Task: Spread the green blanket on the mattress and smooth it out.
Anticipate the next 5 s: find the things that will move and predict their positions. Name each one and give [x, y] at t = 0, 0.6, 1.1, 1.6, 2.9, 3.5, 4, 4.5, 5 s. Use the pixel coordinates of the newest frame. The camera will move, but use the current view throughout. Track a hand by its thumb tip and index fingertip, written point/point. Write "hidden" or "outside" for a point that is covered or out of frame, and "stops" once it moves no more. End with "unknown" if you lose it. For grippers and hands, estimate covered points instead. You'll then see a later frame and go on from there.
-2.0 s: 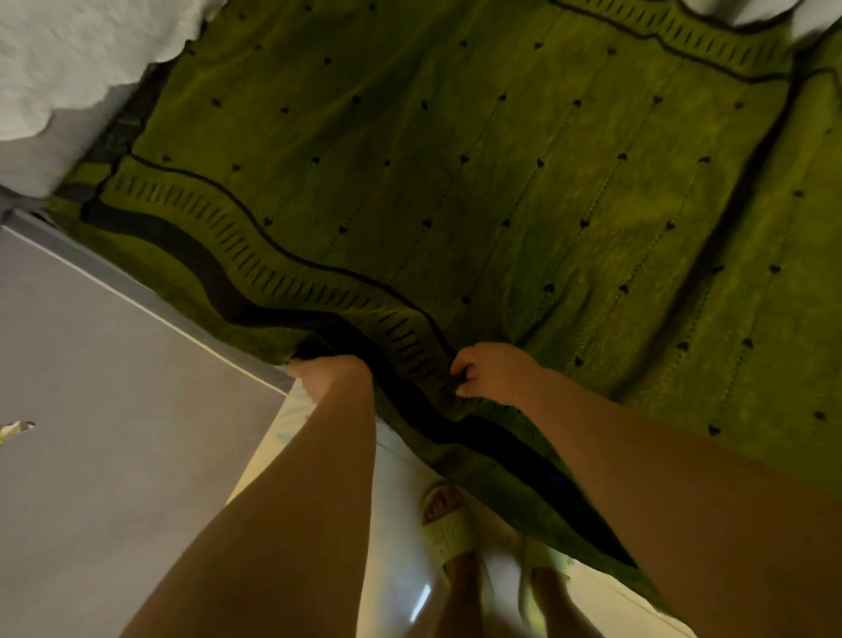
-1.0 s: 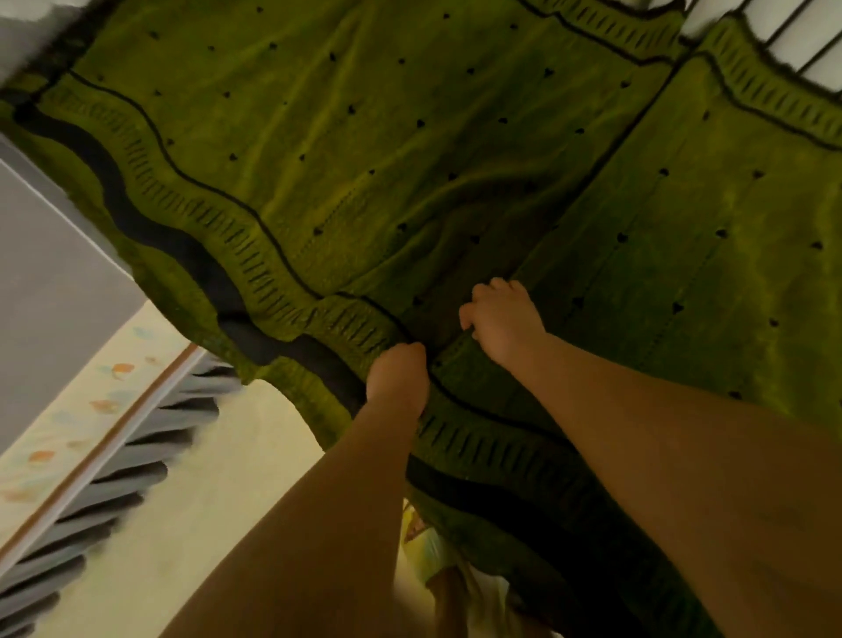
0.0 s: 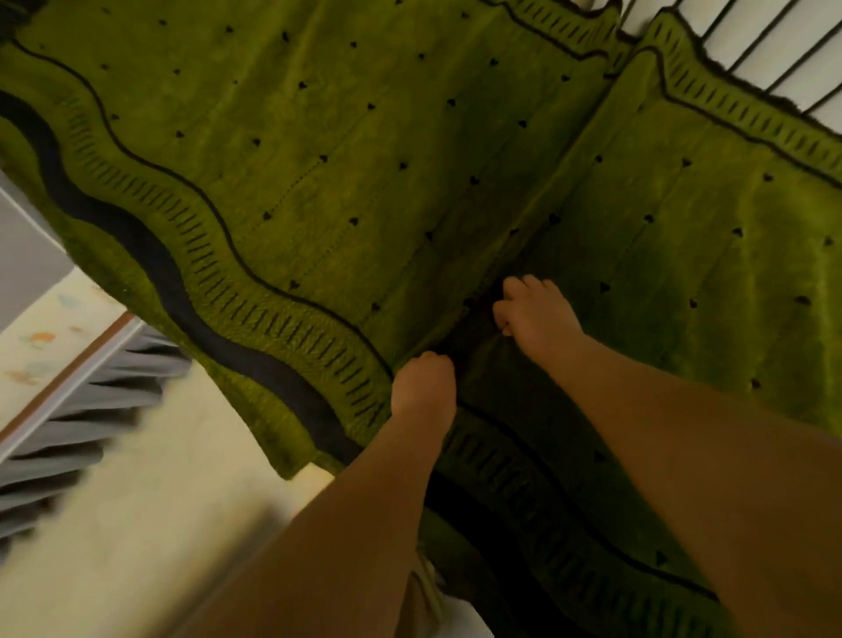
green blanket with black hearts: [487, 263] [557, 297] [549, 301] [582, 234] [609, 223] [705, 298] [718, 308] [718, 321] [717, 301]
left hand: [441, 379]/[441, 381] [582, 493]/[537, 468] [601, 538]/[580, 540] [700, 380]/[656, 376] [655, 470]/[628, 449] [727, 623]/[671, 576] outside outside [806, 461]/[773, 431]
right hand: [508, 321]/[504, 317] [607, 433]/[590, 397] [638, 431]/[624, 414] [750, 264]/[711, 255] [839, 219]/[822, 193] outside/[796, 436] outside outside/[835, 442] outside

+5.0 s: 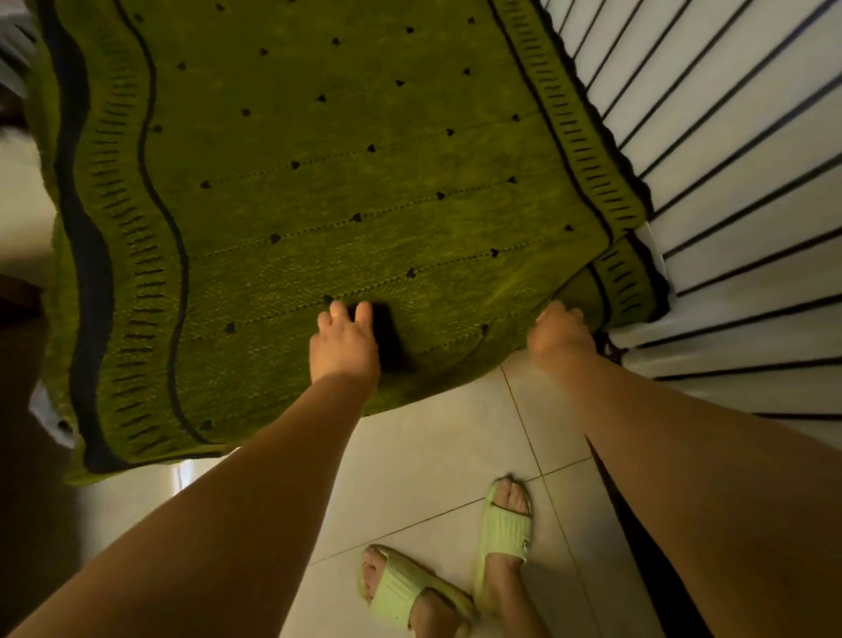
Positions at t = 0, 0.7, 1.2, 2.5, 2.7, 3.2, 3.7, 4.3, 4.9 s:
green blanket with black hearts: [342, 145] [397, 130] [370, 108] [266, 79] [265, 59] [244, 43] outside outside outside
left hand: [361, 338]/[358, 305] [559, 314]/[555, 270] [450, 309]/[453, 297] [83, 248]/[55, 213] [139, 211]/[135, 155] [163, 114]/[177, 71] [95, 89]/[139, 67] outside outside
right hand: [541, 326]/[552, 314] [624, 325]/[625, 316] [612, 277]/[608, 279] [194, 211]/[200, 183] [193, 206]/[211, 142] [185, 134]/[246, 108] [143, 95]/[203, 71] outside outside

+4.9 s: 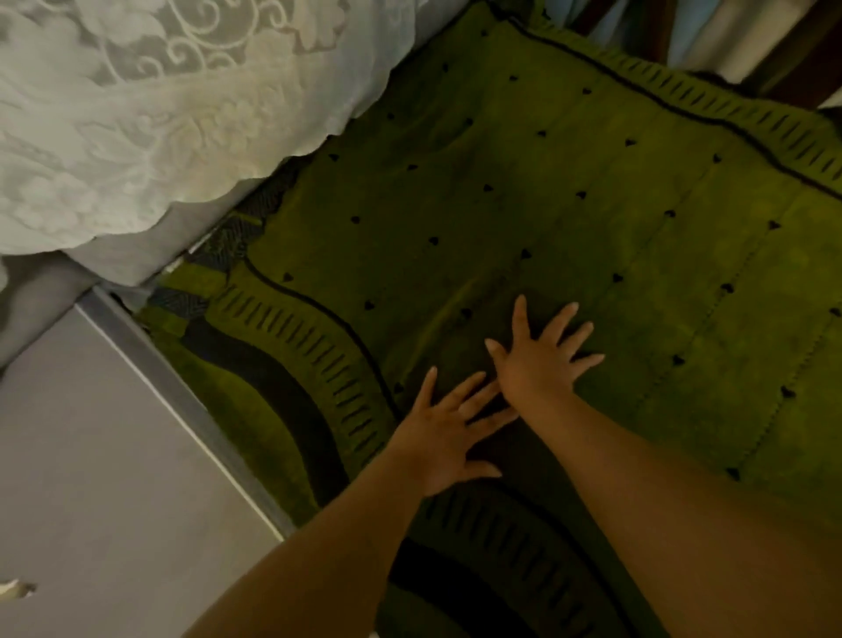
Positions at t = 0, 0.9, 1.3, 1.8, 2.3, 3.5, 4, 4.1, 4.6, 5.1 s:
green blanket with black hearts: [605, 316] [424, 245] [393, 244] [389, 235] [444, 153] [488, 196] [499, 177] [501, 173] [491, 181] [502, 224]
left hand: [500, 464]/[514, 399] [198, 258]/[199, 244] [172, 244]/[164, 240] [164, 255]/[153, 237] [293, 220]/[269, 195] [435, 59]/[404, 47] unknown
right hand: [489, 333]/[527, 293] [219, 254]/[237, 206] [216, 262]/[245, 214] [197, 251]/[198, 268] [268, 182]/[302, 143] [439, 47]/[458, 14] unknown

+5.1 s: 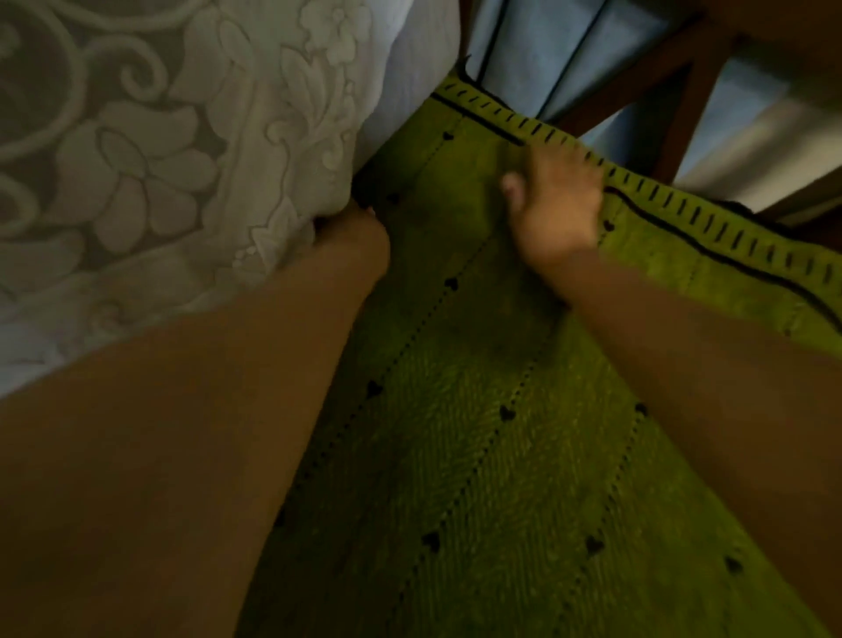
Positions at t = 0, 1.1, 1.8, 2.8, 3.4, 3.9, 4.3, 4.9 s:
green blanket with black hearts: [513, 434] [573, 508] outside outside outside outside outside outside
left hand: [367, 220]/[343, 204] [474, 317]/[441, 264] outside outside outside outside outside outside
right hand: [510, 184]/[532, 145] [647, 352]/[652, 305] outside outside outside outside outside outside

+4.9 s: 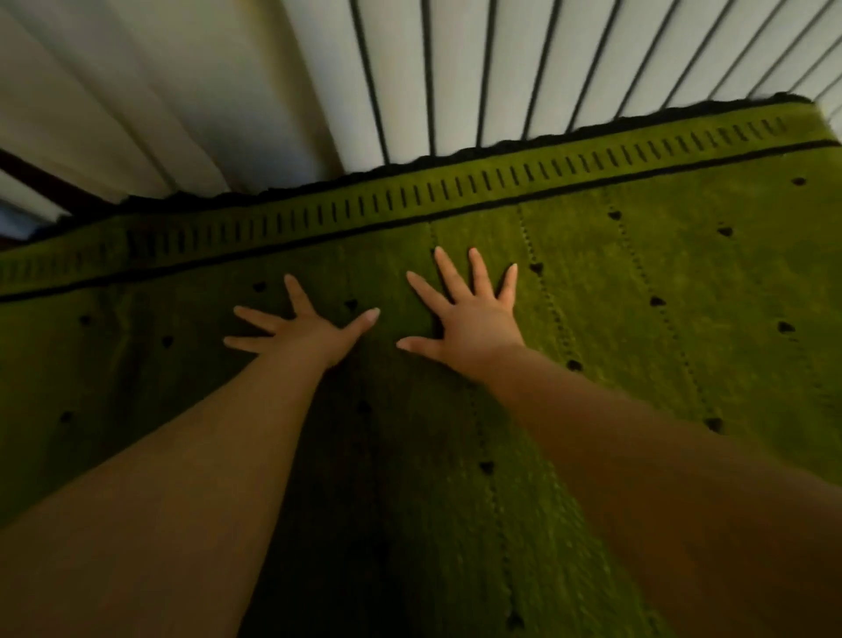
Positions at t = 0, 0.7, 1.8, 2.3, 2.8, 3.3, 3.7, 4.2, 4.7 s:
green blanket with black hearts: [421, 421] [357, 399] [799, 474] outside outside outside outside outside outside
left hand: [377, 311]/[289, 275] [337, 229]/[286, 194] outside/[823, 411] outside/[774, 598] outside outside outside outside outside
right hand: [400, 338]/[412, 268] [357, 214]/[381, 168] outside [826, 634]/outside outside outside outside outside outside

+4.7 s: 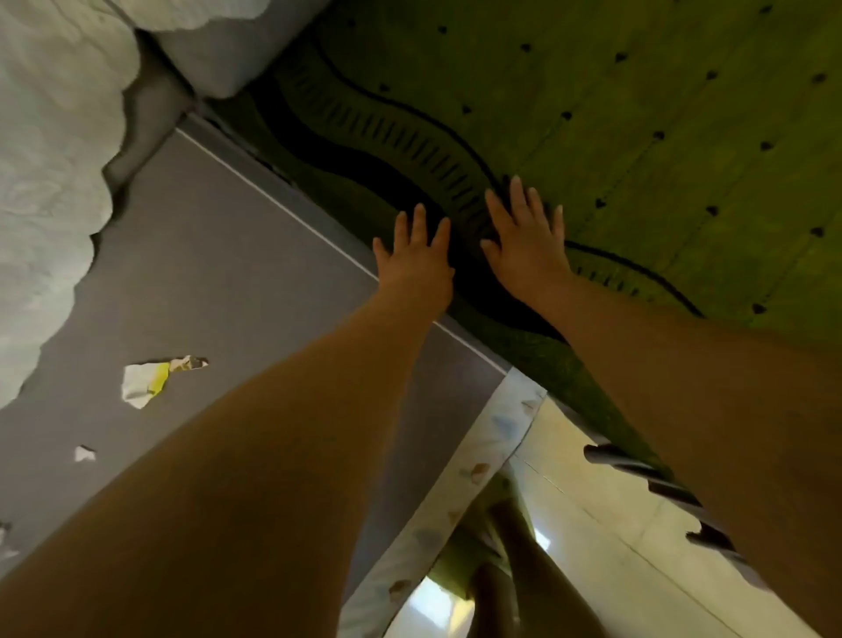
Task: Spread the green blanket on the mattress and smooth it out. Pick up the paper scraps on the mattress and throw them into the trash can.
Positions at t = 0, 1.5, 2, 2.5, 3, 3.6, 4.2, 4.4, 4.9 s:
green blanket with black hearts: [645, 145] [168, 241] [168, 241] [168, 241] hidden hidden hidden hidden hidden
white and yellow paper scrap: [150, 380] [148, 391] [63, 507] [29, 596] [80, 624] [140, 607] outside outside outside
crumpled white paper scrap: hidden [132, 568] [132, 568] [132, 568] [132, 568] [153, 572] [18, 549] [38, 537] hidden
twisted paper scrap: [5, 542] [5, 542] [5, 542] [5, 542] [5, 542] [5, 542] [11, 516] [39, 515] hidden
left hand: [451, 262]/[442, 210] [28, 508]/[52, 504] [43, 503]/[75, 497] [7, 589]/[21, 586] [59, 615]/[74, 616] [111, 608]/[122, 600] outside outside outside
right hand: [490, 238]/[497, 188] [141, 397]/[168, 368] [61, 518]/[85, 496] [85, 461]/[103, 446] [95, 533]/[103, 521] [137, 577]/[156, 550] outside/[10, 517] [5, 546]/[40, 509] outside

